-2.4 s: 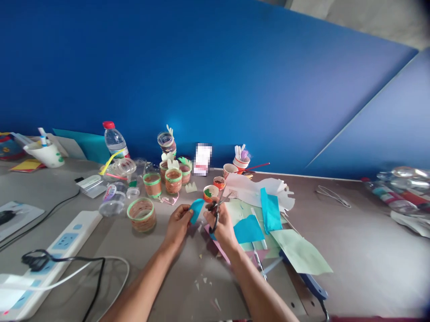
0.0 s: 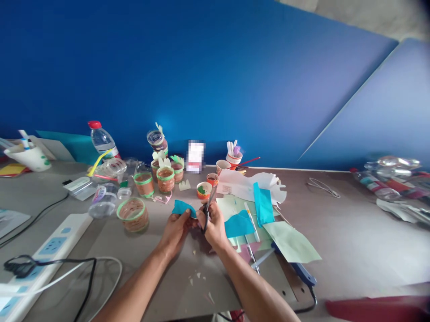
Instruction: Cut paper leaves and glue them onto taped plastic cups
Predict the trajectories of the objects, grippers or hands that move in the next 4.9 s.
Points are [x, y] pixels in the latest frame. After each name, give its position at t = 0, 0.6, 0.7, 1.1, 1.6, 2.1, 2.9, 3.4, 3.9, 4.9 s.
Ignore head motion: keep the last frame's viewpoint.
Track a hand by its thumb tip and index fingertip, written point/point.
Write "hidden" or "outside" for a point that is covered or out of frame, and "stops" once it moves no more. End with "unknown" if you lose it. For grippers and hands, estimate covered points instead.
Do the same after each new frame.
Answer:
black-handled scissors: [208, 207] [191, 219] [191, 219] [190, 217] [190, 217] [192, 217] [191, 216] [191, 217] [190, 219] [202, 209]
small teal paper piece: [185, 209] [171, 205] [172, 205] stops
left hand: [192, 209]/[193, 216] [179, 203]/[182, 215] [179, 203]/[182, 215] [182, 205]/[185, 218] [182, 204]/[185, 217] [182, 205]/[184, 216] [180, 203]/[180, 210] [177, 202]/[179, 211] stops
right hand: [198, 212]/[200, 205] [187, 229]/[188, 216] [187, 229]/[188, 216] [187, 228]/[189, 216] [189, 226]/[188, 216] [189, 226]/[188, 217] [188, 225]/[189, 219] [187, 227]/[188, 220] [186, 228]/[188, 222] [191, 213]/[194, 210]

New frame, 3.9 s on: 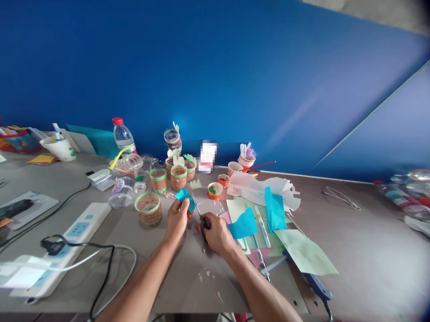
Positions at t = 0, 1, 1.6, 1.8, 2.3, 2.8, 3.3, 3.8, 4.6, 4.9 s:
black-handled scissors: [201, 216] [214, 208] [221, 204] [220, 206] [225, 201] [205, 221] stops
small teal paper piece: [185, 199] [188, 199] [201, 209] [203, 212] [209, 213] [191, 199] stops
left hand: [188, 198]/[189, 206] [191, 198]/[189, 206] [205, 208]/[206, 209] [200, 204]/[200, 205] [212, 216]/[208, 218] [194, 200]/[193, 205] [194, 200]/[193, 206] stops
right hand: [197, 225]/[198, 220] [204, 211]/[206, 208] [211, 212]/[215, 202] [211, 212]/[214, 203] [215, 206]/[217, 200] [196, 224]/[198, 216] [195, 225]/[196, 216] [196, 227]/[197, 218] stops

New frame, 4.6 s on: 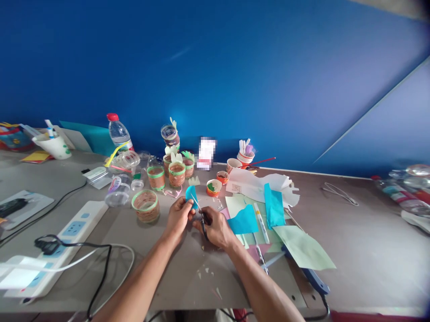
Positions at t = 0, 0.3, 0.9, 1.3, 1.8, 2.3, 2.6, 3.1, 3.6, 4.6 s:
small teal paper piece: [191, 196] [191, 196] [191, 196] [191, 196] [191, 196] [194, 197] [193, 197] [194, 197] [188, 197] [180, 198]
left hand: [196, 199]/[192, 206] [196, 199]/[191, 206] [196, 199]/[191, 206] [196, 199]/[191, 206] [196, 199]/[192, 207] [198, 201]/[193, 209] [197, 200]/[193, 206] [198, 200]/[193, 207] [188, 196]/[185, 199] [178, 191]/[176, 196]
right hand: [196, 223]/[197, 216] [196, 222]/[198, 216] [196, 221]/[198, 216] [196, 222]/[198, 218] [197, 221]/[198, 218] [198, 220]/[199, 218] [198, 219]/[200, 218] [198, 219]/[200, 218] [197, 221]/[200, 221] [195, 232]/[199, 231]

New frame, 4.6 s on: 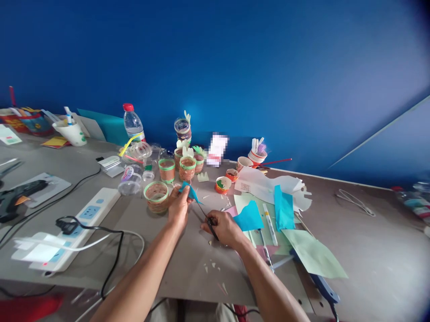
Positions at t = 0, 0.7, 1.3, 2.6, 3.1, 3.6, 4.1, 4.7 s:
black-handled scissors: [207, 217] [207, 217] [208, 216] [208, 217] [209, 216] [212, 212] [215, 208] [214, 209]
small teal paper piece: [190, 191] [194, 193] [197, 194] [196, 193] [197, 194] [206, 195] [210, 193] [210, 192]
right hand: [203, 227]/[206, 226] [202, 226]/[208, 226] [204, 223]/[207, 223] [203, 224]/[208, 226] [204, 223]/[207, 224] [205, 220]/[208, 218] [205, 216]/[208, 213] [207, 216]/[207, 216]

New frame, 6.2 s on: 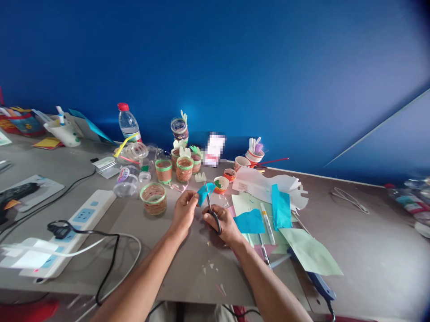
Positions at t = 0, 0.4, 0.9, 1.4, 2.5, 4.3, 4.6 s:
black-handled scissors: [210, 208] [209, 211] [210, 211] [207, 213] stops
small teal paper piece: [205, 191] [201, 193] [198, 193] [194, 192] [193, 193] [198, 197] [197, 197]
left hand: [200, 193]/[199, 199] [194, 190]/[191, 195] [189, 186]/[192, 195] [195, 189]/[190, 194] [190, 187]/[188, 191] [196, 191]/[194, 198] unknown

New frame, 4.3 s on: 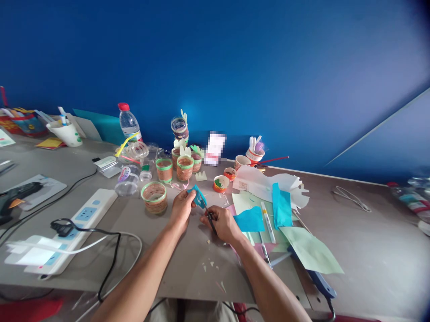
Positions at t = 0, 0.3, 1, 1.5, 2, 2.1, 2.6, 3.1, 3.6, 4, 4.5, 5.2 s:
black-handled scissors: [208, 213] [208, 212] [208, 211] [208, 211] [209, 210] [209, 210] [209, 211] [217, 205] [254, 197] [248, 197] [242, 197] [231, 198]
larger teal paper piece: [249, 220] [249, 220] [249, 220] [249, 220] [249, 220] [249, 220] [249, 220] [249, 220] [234, 222] [226, 234] [230, 229] [219, 197]
right hand: [202, 219]/[204, 219] [203, 219]/[206, 220] [203, 218]/[206, 220] [203, 218]/[206, 219] [203, 217]/[207, 219] [204, 217]/[207, 219] [204, 217]/[208, 219] [208, 208]/[211, 209] [246, 199]/[238, 196] [240, 200]/[232, 197] [235, 199]/[229, 196] [221, 200]/[223, 200]

